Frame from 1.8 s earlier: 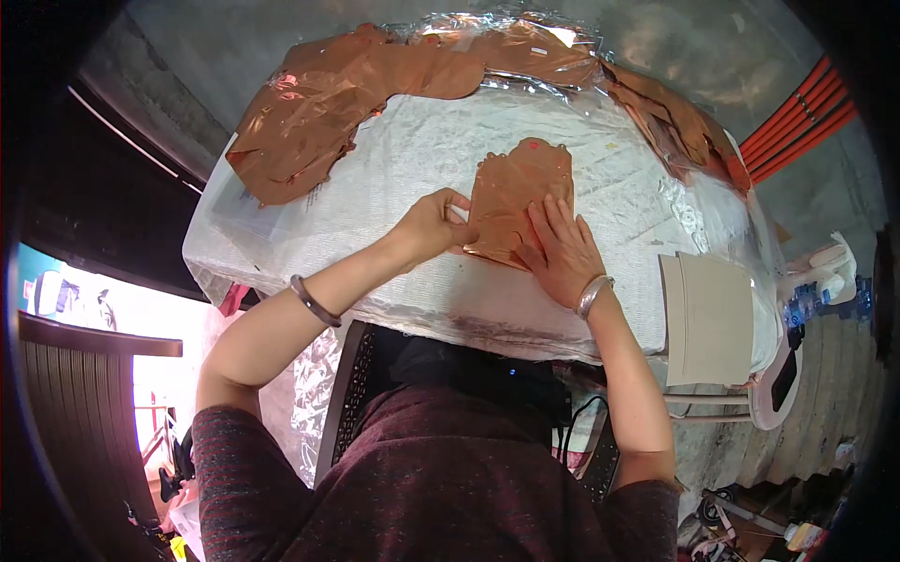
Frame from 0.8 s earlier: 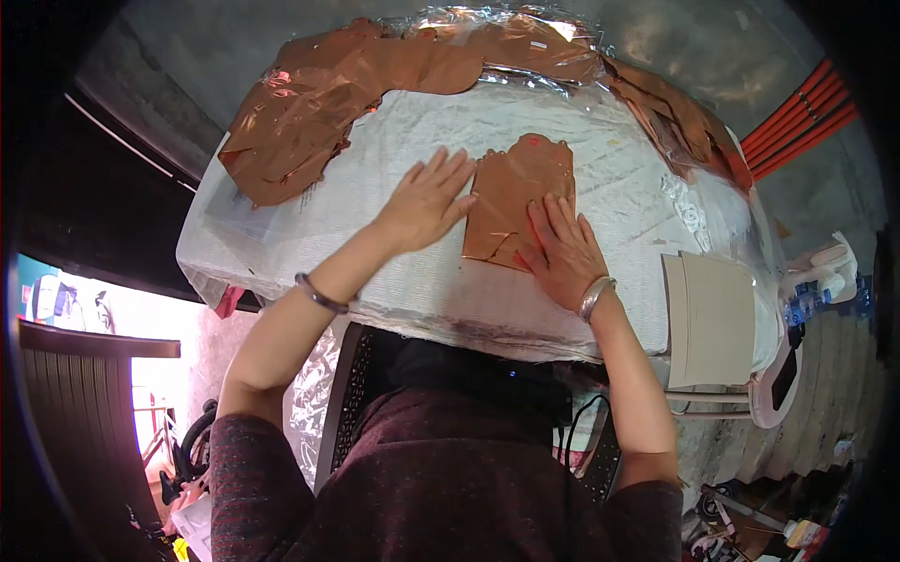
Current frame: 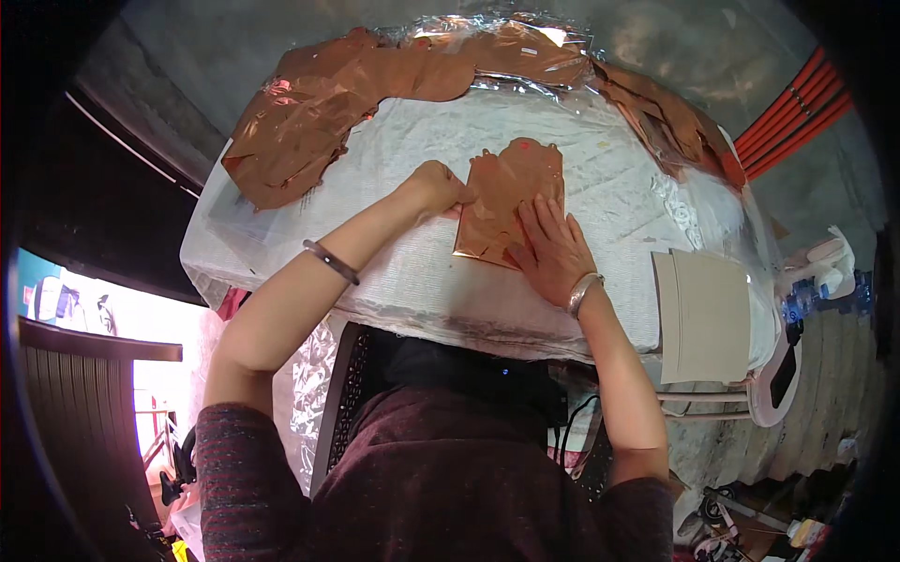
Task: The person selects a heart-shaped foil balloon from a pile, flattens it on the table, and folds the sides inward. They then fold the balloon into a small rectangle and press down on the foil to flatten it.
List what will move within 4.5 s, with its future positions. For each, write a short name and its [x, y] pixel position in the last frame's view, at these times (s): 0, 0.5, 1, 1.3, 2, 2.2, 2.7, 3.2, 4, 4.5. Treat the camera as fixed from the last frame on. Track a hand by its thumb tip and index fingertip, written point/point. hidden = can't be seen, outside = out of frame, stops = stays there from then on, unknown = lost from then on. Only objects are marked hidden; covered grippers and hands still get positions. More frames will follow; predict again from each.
copper foil balloon: [510, 205] [507, 205] [503, 214] [498, 182] [497, 278] [496, 279] [494, 277] [493, 279] [494, 248] [495, 244]
left hand: [473, 198]/[465, 201] [481, 193]/[474, 194] [471, 199]/[466, 200] [459, 177]/[460, 180] [435, 261]/[447, 260] [438, 263]/[449, 262] [438, 324]/[458, 294] [455, 317]/[466, 301] [457, 289]/[456, 282] [469, 249]/[455, 256]
right hand: [513, 246]/[526, 205] [536, 221]/[551, 182] [546, 211]/[546, 219] [529, 170]/[532, 173] [580, 315]/[567, 280] [539, 286]/[530, 246] [530, 300]/[522, 258] [559, 300]/[544, 255] [539, 297]/[547, 254] [542, 264]/[555, 236]

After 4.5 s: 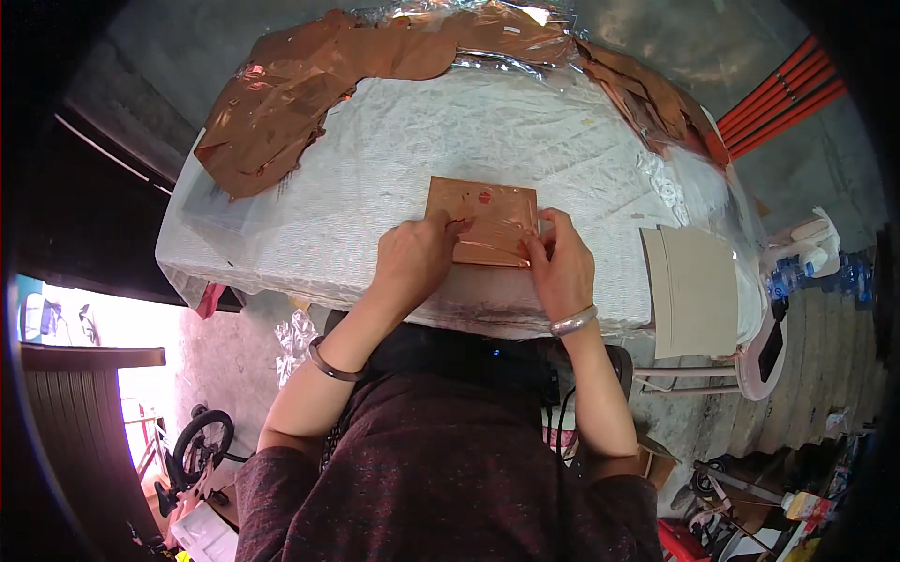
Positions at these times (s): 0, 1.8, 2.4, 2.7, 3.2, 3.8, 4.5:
left hand: [456, 227]/[442, 235] [464, 288]/[476, 256] [464, 302]/[477, 263] [470, 303]/[485, 258] [493, 298]/[494, 263] [460, 274]/[469, 241] [460, 271]/[473, 239]
right hand: [532, 241]/[544, 212] [486, 288]/[510, 233] [443, 308]/[484, 244] [502, 290]/[546, 243] [526, 234]/[537, 202] [515, 255]/[525, 215] [523, 194]/[520, 205]

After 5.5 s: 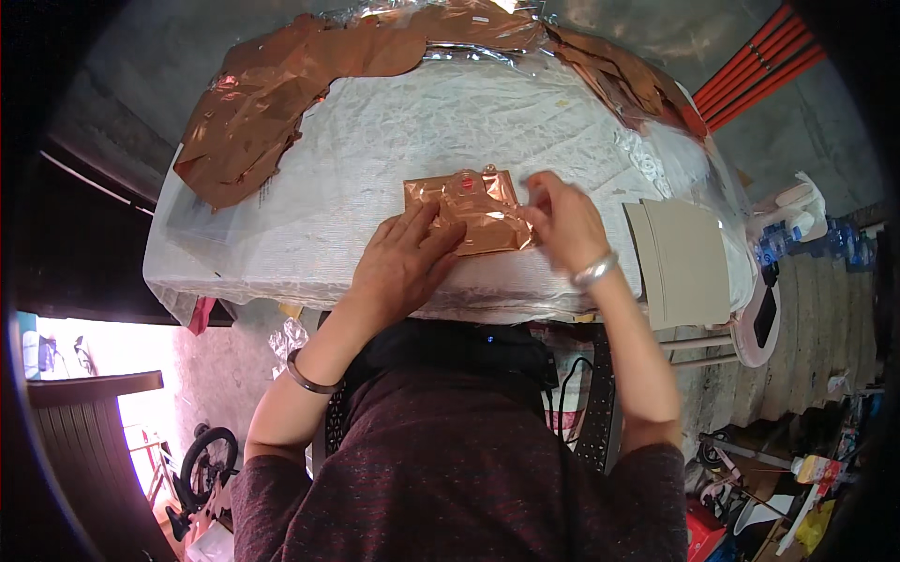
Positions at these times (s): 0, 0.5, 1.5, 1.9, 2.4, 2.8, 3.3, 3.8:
left hand: [448, 257]/[460, 226] [447, 258]/[457, 226] [454, 307]/[454, 251] [466, 278]/[480, 253] [472, 283]/[480, 251] [479, 286]/[484, 253] stops
right hand: [519, 223]/[525, 215] [481, 294]/[506, 227] [480, 292]/[508, 227] [489, 290]/[511, 229] [539, 236]/[536, 236] [535, 230]/[533, 232] [539, 229]/[536, 228] [534, 232]/[527, 228]

